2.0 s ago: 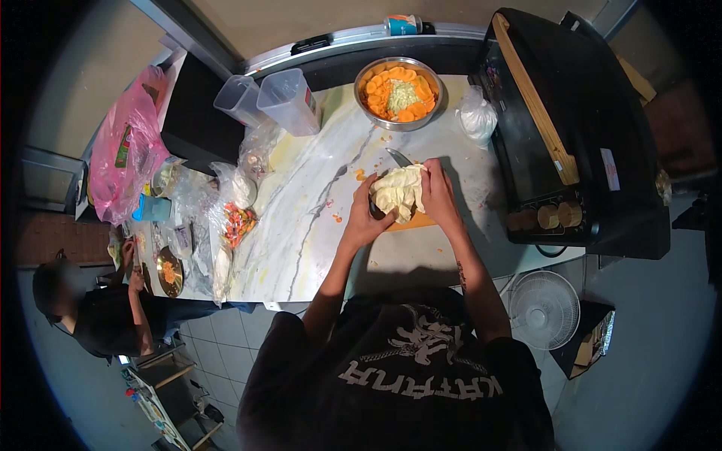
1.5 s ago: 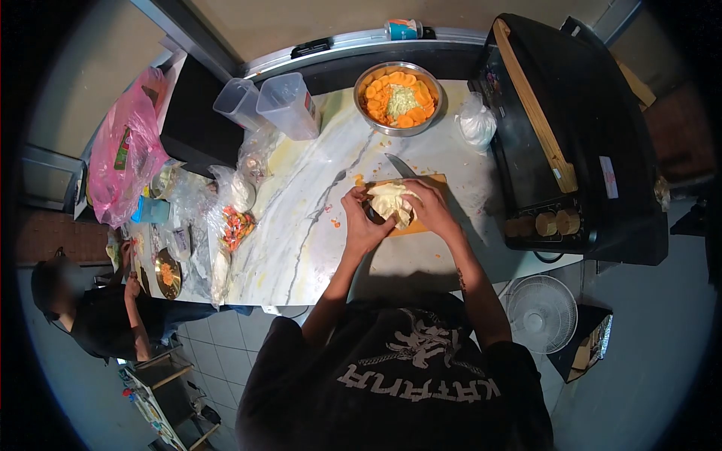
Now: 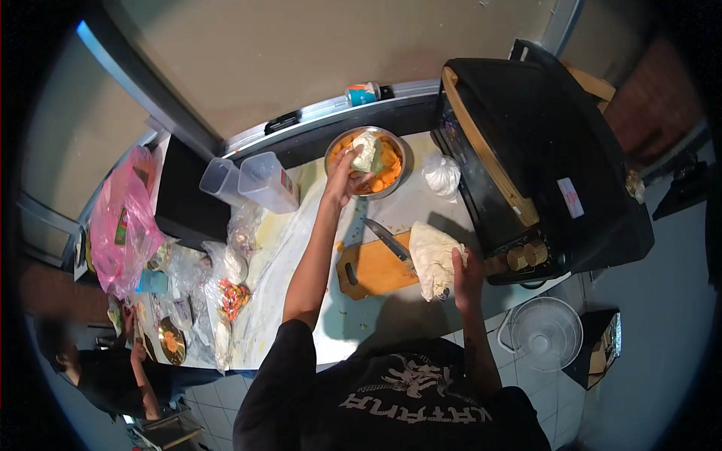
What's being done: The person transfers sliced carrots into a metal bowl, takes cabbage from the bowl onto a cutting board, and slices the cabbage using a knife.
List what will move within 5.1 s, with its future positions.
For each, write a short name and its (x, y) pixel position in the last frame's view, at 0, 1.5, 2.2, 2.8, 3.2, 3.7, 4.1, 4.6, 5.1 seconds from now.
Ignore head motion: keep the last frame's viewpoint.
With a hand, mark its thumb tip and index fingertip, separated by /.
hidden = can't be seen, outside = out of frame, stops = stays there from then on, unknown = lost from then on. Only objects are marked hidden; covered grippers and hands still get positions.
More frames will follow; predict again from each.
large pale cabbage leaf: (434, 258) (379, 277) (385, 271) (364, 253) (371, 265) stops
pale green cabbage chunk: (367, 153) (371, 175) stops
kitchen knife: (391, 241) (391, 241) (391, 241) (391, 241) (390, 249) (401, 251) (397, 255) (397, 258) (395, 263)
left hand: (357, 146)/(359, 146) (366, 269)/(367, 259) (372, 271)/(369, 263) (365, 271)/(365, 248) (392, 295)/(395, 274) (400, 283)/(391, 259) (395, 278)/(387, 259) (384, 275)/(378, 251) (386, 269)/(377, 246)
right hand: (455, 251)/(453, 251) (396, 293)/(398, 262) (402, 258)/(399, 254) (417, 282)/(423, 272) (422, 279)/(425, 269) (418, 274)/(425, 276) (416, 282)/(422, 284) (416, 286)/(421, 288) (412, 293)/(416, 290)

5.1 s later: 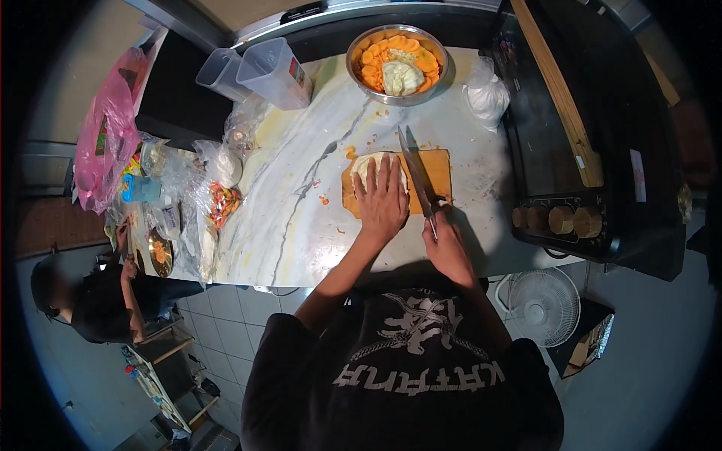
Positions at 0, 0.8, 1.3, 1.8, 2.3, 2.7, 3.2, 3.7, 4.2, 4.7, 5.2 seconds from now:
kitchen knife: (419, 183) (414, 181) (419, 184) (407, 188) (408, 185) (406, 182) (405, 182) (404, 177) stops
left hand: (401, 189)/(395, 160) (404, 215)/(401, 176) (411, 201)/(402, 173) (398, 201)/(399, 180) (400, 199)/(398, 177) (398, 198)/(391, 171) (395, 189)/(388, 161) stops
right hand: (426, 224)/(431, 222) (420, 227)/(426, 219) (426, 229)/(431, 213) (415, 233)/(421, 226) (412, 234)/(417, 214) (415, 239)/(416, 198) (414, 241)/(414, 198) (409, 239)/(407, 197) (406, 224)/(400, 194) stops

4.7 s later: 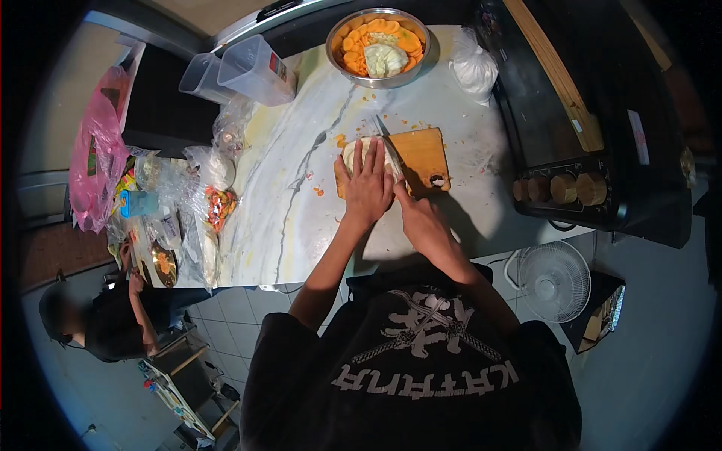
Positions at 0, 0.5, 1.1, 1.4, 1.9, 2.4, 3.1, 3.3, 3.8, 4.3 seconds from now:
kitchen knife: (393, 156) (393, 155) (394, 160) (393, 154) (397, 162) (394, 155) (403, 180) (410, 194) (419, 209) (404, 175)
right hand: (411, 209)/(394, 177) (407, 208)/(398, 178) (411, 214)/(400, 185) (408, 203)/(391, 175) (410, 213)/(407, 186) (406, 199)/(411, 195) (419, 221)/(421, 218) (422, 239)/(431, 239) (423, 253)/(435, 254) (412, 218)/(422, 219)

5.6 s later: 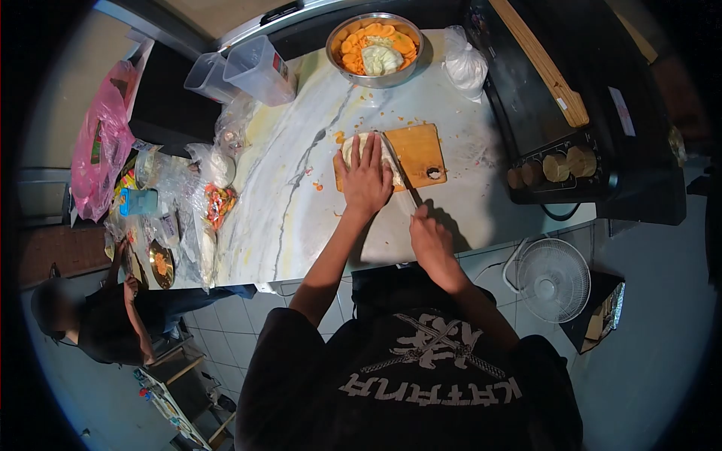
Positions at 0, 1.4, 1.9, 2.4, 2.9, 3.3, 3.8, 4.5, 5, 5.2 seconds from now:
large pale cabbage leaf: hidden (366, 159) (364, 158) (364, 158) (363, 158) (362, 158) (360, 151) (355, 149) stops
kitchen knife: (404, 177) (389, 149) (401, 173) (397, 162) (390, 149) (390, 146) (408, 153) (434, 142) stops
thin cabbage strip: hidden hidden hidden hidden hidden hidden hidden (408, 156) (413, 150) (400, 127)
right hand: (413, 220)/(423, 220) (406, 192)/(410, 189) (413, 214)/(421, 212) (411, 202)/(417, 199) (408, 189)/(414, 186) (409, 188)/(415, 185) (418, 192)/(429, 191) (444, 181)/(450, 188) (442, 182)/(449, 190) (442, 176)/(447, 184)

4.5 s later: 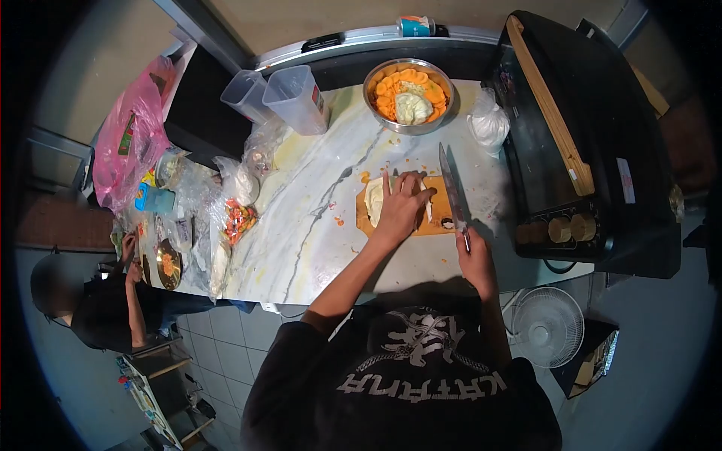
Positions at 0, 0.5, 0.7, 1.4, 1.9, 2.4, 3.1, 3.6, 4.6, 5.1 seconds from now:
large pale cabbage leaf: (380, 201) (380, 201) (380, 201) (380, 201) (380, 201) (380, 201) (380, 201) (397, 198) (406, 206) (406, 207)
kitchen knife: (453, 195) (451, 194) (449, 191) (440, 188) (438, 189) (433, 190) (428, 202) (429, 203) stops
thin cabbage strip: (429, 206) (434, 201) (426, 179) (336, 162) (328, 143) (329, 168) (345, 186) stops
left hand: (420, 205)/(431, 195) (423, 199)/(428, 194) (420, 187)/(420, 178) (331, 166)/(336, 157) (333, 150)/(327, 133) (334, 176)/(326, 162) (387, 204)/(386, 189) (402, 211)/(400, 198) (412, 222)/(409, 203) (417, 220)/(404, 191)
right hand: (458, 233)/(463, 239) (456, 233)/(461, 240) (456, 227)/(460, 234) (452, 226)/(457, 232) (449, 227)/(454, 234) (447, 227)/(453, 233) (440, 237)/(445, 240) stops

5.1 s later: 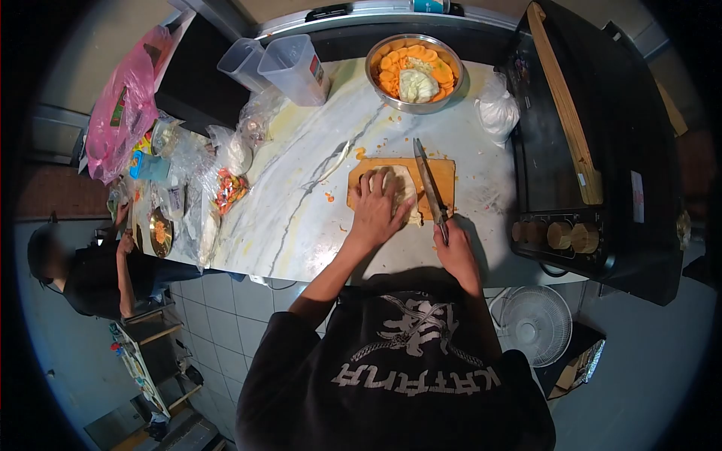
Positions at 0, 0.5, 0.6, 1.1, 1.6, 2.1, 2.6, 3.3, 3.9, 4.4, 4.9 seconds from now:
large pale cabbage leaf: (395, 192) (394, 189) (392, 186) (391, 187) (380, 196) (393, 199) (390, 194) (391, 191) (391, 178) (392, 184) (393, 185)
left hand: (410, 204)/(399, 172) (409, 202)/(404, 183) (411, 210)/(405, 193) (407, 218)/(405, 208) (364, 177)/(371, 181) (394, 191)/(397, 189) (401, 192)/(395, 186) (395, 191)/(394, 184) (421, 221)/(420, 199) (407, 189)/(404, 163) (411, 199)/(404, 166)

